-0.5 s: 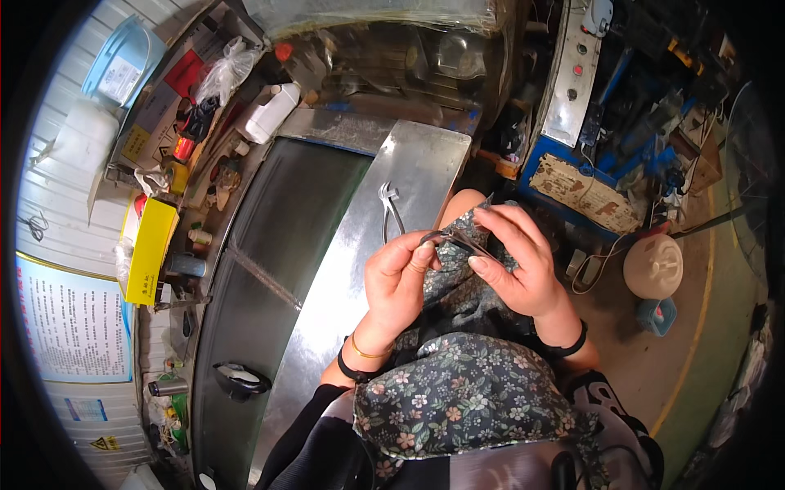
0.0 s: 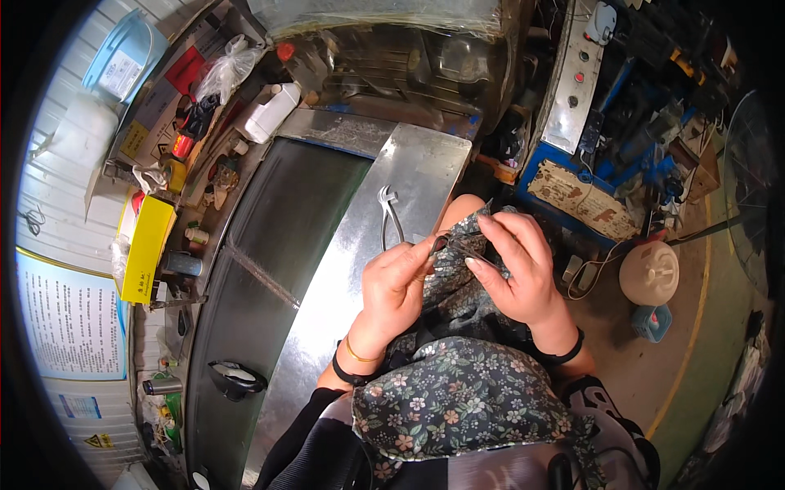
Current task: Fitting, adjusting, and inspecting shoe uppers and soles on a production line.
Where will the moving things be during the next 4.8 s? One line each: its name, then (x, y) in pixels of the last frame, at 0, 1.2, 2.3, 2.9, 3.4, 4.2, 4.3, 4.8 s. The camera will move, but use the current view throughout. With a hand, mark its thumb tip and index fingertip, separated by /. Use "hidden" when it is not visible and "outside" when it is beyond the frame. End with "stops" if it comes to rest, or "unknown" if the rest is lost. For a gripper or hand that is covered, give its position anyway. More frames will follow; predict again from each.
metal nail clippers: (464, 249) (475, 249) (504, 195) (494, 255) (494, 264) (491, 267) (490, 268) (482, 262)
left hand: (427, 256)/(437, 236) (426, 250)/(435, 230) (458, 252)/(469, 258) (440, 265)/(444, 257) (431, 269)/(441, 255) (424, 271)/(442, 254) (425, 272)/(443, 255) (440, 271)/(447, 257)
right hand: (475, 262)/(483, 219) (488, 263)/(497, 226) (502, 213)/(511, 193) (496, 275)/(494, 233) (497, 286)/(490, 242) (495, 290)/(487, 247) (494, 290)/(486, 249) (485, 288)/(484, 244)

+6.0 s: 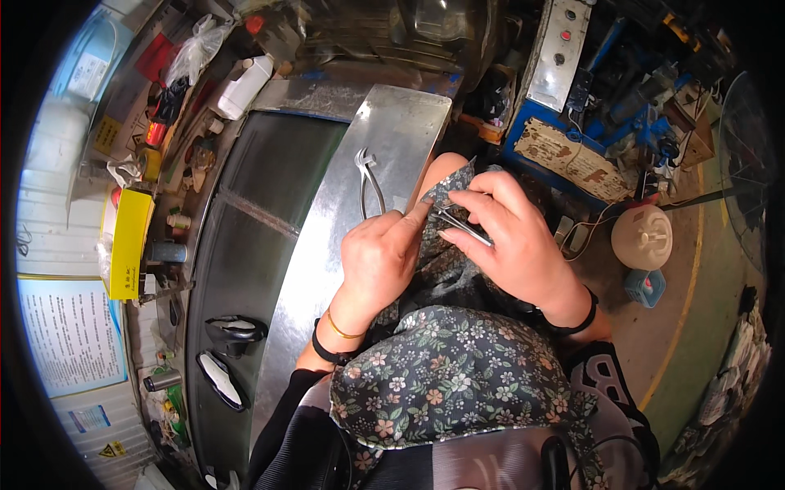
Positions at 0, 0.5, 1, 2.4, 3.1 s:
metal nail clippers: (461, 225) (455, 224) (465, 195) (450, 219) (457, 227)
left hand: (415, 231)/(428, 204) (411, 234)/(428, 214) (423, 214)/(435, 212) (421, 223)/(422, 210) (425, 230)/(430, 214)
right hand: (454, 238)/(459, 197) (456, 245)/(451, 203) (480, 199)/(464, 178) (459, 244)/(456, 188) (453, 250)/(466, 190)

